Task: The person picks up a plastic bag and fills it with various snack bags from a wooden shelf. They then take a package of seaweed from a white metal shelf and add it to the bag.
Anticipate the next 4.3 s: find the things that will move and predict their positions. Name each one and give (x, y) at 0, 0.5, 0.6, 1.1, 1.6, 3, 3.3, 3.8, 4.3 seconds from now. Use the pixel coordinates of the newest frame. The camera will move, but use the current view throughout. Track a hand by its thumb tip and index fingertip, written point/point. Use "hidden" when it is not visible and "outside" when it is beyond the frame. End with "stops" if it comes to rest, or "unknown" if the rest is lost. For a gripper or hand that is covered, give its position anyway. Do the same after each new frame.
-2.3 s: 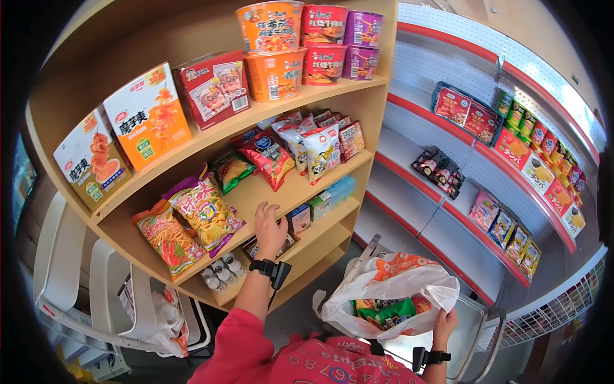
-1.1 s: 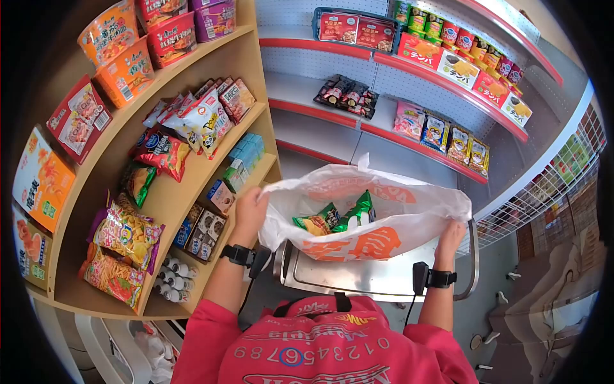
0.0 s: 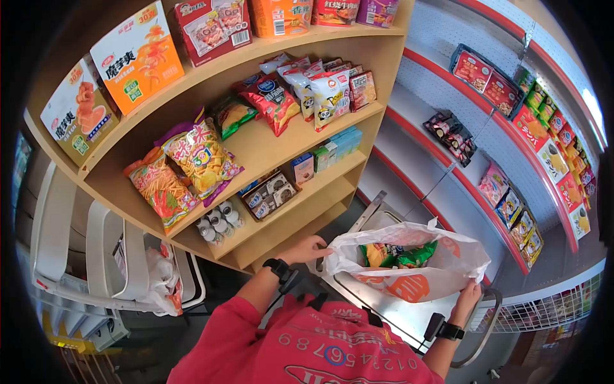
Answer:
white plastic bag with orange print: (408, 261) (403, 258) (403, 257) (399, 255) (402, 259) (403, 257) (419, 266) (423, 267) (424, 267)
red chip bag: (272, 103) (272, 103) (272, 103) (272, 103) (272, 103) (281, 135) (399, 237) (388, 265) (386, 266)
left hand: (331, 251)/(325, 246) (287, 234)/(284, 236) (272, 230)/(269, 231) (261, 219)/(259, 220) (294, 202)/(291, 202) (294, 167)/(285, 160) (367, 251)/(368, 234) (367, 265)/(364, 259) (382, 259)/(385, 237)
right hand: (473, 276)/(465, 281) (468, 275)/(459, 277) (466, 275)/(458, 277) (458, 278)/(452, 278) (456, 293)/(450, 292) (463, 277)/(457, 279) (467, 277)/(459, 281) (469, 287)/(467, 284) (474, 286)/(474, 283)

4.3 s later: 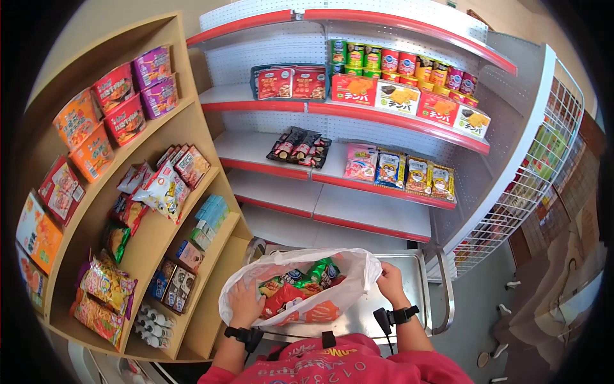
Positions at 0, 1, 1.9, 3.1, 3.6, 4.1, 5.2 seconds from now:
white plastic bag with orange print: (302, 286) (293, 289) (284, 289) (309, 285) (306, 282) (284, 285) (286, 282)
red chip bag: (285, 300) (268, 303) stops
green chip bag: (116, 240) (116, 240) (117, 237) (299, 266) (289, 271) stops
red tomato chip bag: (129, 210) (129, 210) (129, 210) (129, 210) (129, 210) (129, 210) (127, 239)
left hand: (263, 299)/(254, 281) (131, 247)/(139, 248) (119, 239)/(121, 239) (262, 272)/(258, 269) (250, 271)/(249, 267) (130, 225)/(127, 231) (150, 261)/(151, 261)
right hand: (371, 272)/(370, 269) (359, 266)/(359, 259) (341, 269)/(343, 268) (358, 264)/(358, 262) (357, 263)/(357, 261) (346, 267)/(346, 265) (344, 258)/(346, 252)

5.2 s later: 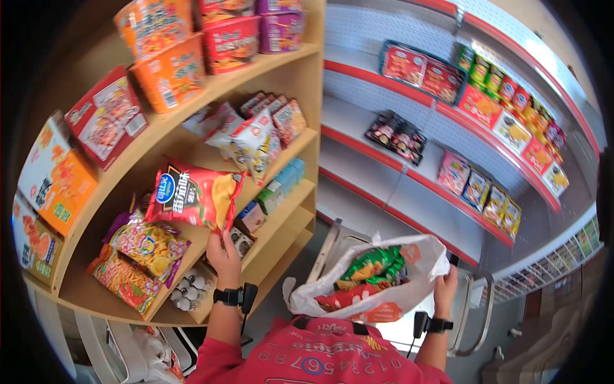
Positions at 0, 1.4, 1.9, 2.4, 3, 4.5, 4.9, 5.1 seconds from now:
white plastic bag with orange print: (374, 280) (380, 285) (376, 286) (375, 285) (401, 291) (372, 284) (375, 284) (380, 285)
red tomato chip bag: (196, 197) (405, 285) stops
white snack bag: (255, 144) (255, 144) (253, 138) (255, 153) (396, 272) stops
white snack bag: (227, 134) (227, 134) (227, 134) (227, 134) (227, 134) (235, 139) (237, 149) (247, 161)
left hand: (226, 233)/(227, 231) (347, 237)/(344, 235) (270, 161)/(241, 156) (262, 178)/(249, 176) (366, 282)/(363, 265) (253, 162)/(232, 160) (250, 170)/(243, 174) (256, 193)/(252, 193)
right hand: (440, 272)/(442, 266) (448, 283)/(449, 277) (443, 283)/(443, 281) (444, 281)/(454, 266) (454, 282)/(455, 275) (447, 289)/(444, 286) (446, 283)/(449, 277) (447, 284)/(461, 270)

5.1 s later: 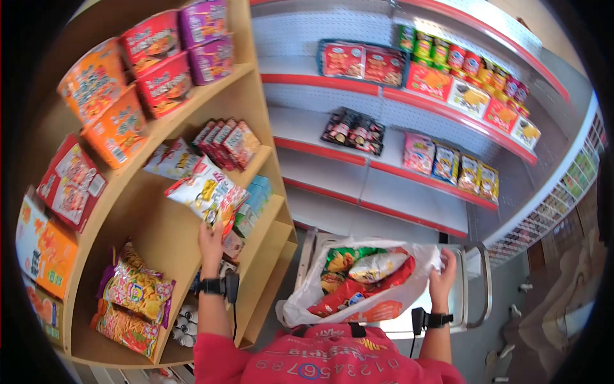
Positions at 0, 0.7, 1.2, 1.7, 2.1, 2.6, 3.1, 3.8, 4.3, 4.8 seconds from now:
white plastic bag with orange print: (363, 283) (389, 284) (396, 281) (384, 282) (371, 282) (366, 281) (368, 280) (391, 286) (404, 278) (381, 277)
white snack bag: (207, 193) (387, 274) (405, 281) (395, 272) stops
white snack bag: (178, 160) (178, 160) (178, 160) (178, 160) (178, 160) (181, 165) (184, 172) (368, 261) (418, 292) (422, 294)
left hand: (220, 223)/(217, 223) (355, 288)/(353, 282) (393, 274)/(394, 267) (368, 279)/(370, 264) (235, 213)/(228, 207) (198, 184)/(192, 189) (190, 190)/(191, 191) (326, 281)/(327, 275) (402, 297)/(397, 294) (415, 317)/(411, 308)
right hand: (432, 267)/(443, 251) (463, 263)/(453, 260) (463, 269)/(453, 272) (463, 259)/(452, 260) (467, 255)/(455, 255) (457, 266)/(448, 264) (451, 266)/(446, 263) (462, 261)/(458, 254) (459, 273)/(449, 271) (443, 282)/(434, 282)

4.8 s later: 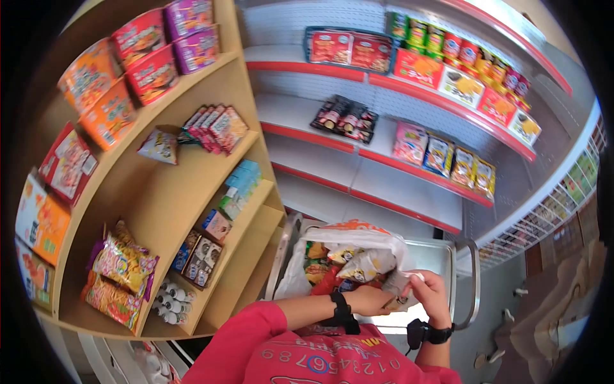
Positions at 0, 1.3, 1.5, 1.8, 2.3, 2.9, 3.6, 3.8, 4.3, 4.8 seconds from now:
white plastic bag with orange print: (345, 264) (322, 257) (320, 257) (322, 260) (333, 263) (351, 270) (369, 252) (366, 256) (361, 259) (382, 239)
white snack bag: (159, 146) (161, 155) (156, 160) (146, 171) (169, 183) (265, 204) (402, 261) (405, 260) (395, 260) (395, 260)
left hand: (387, 312)/(384, 301) (182, 167)/(178, 160) (180, 170)/(177, 166) (172, 191)/(172, 197) (167, 187)/(156, 194) (254, 230)/(237, 197) (390, 263)/(389, 230) (386, 274)/(386, 237) (290, 272)/(280, 264) (315, 226)/(311, 231)
right hand: (413, 277)/(404, 276) (401, 245)/(394, 250) (397, 240)/(390, 244) (399, 236)/(393, 239) (419, 242)/(410, 244) (449, 246)/(439, 246) (404, 266)/(394, 265) (415, 251)/(405, 246) (438, 237)/(429, 227) (474, 221)/(468, 216)

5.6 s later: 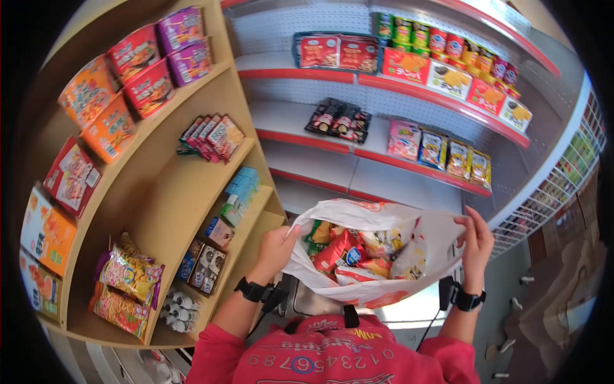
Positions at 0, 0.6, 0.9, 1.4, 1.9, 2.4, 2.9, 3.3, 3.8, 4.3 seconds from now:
white plastic bag with orange print: (372, 252) (349, 255) (351, 257) (340, 253) (350, 260) (350, 261) (353, 265) (348, 266) (340, 270) (339, 272)
purple and yellow snack bag: (130, 273) (130, 273) (130, 273) (130, 273) (127, 272) (217, 233) (349, 272) (339, 275) stops
orange snack bag: (120, 309) (120, 309) (120, 309) (120, 309) (120, 309) (120, 309) (120, 309) (120, 309) (112, 301) (131, 284)
left hand: (300, 229)/(292, 242) (282, 241)/(273, 252) (241, 224)/(236, 235) (142, 252)/(120, 252) (146, 277)/(118, 287) (247, 263)/(205, 254) (334, 284)/(349, 272) (196, 289)/(186, 282) (133, 309)/(109, 326) (152, 299)/(123, 305)
right hand: (467, 220)/(463, 209) (440, 220)/(436, 213) (435, 218)/(433, 210) (419, 210)/(421, 205) (432, 213)/(432, 206) (440, 225)/(439, 217) (445, 230)/(442, 222) (432, 225)/(429, 216) (407, 228)/(406, 219) (412, 237)/(413, 228)

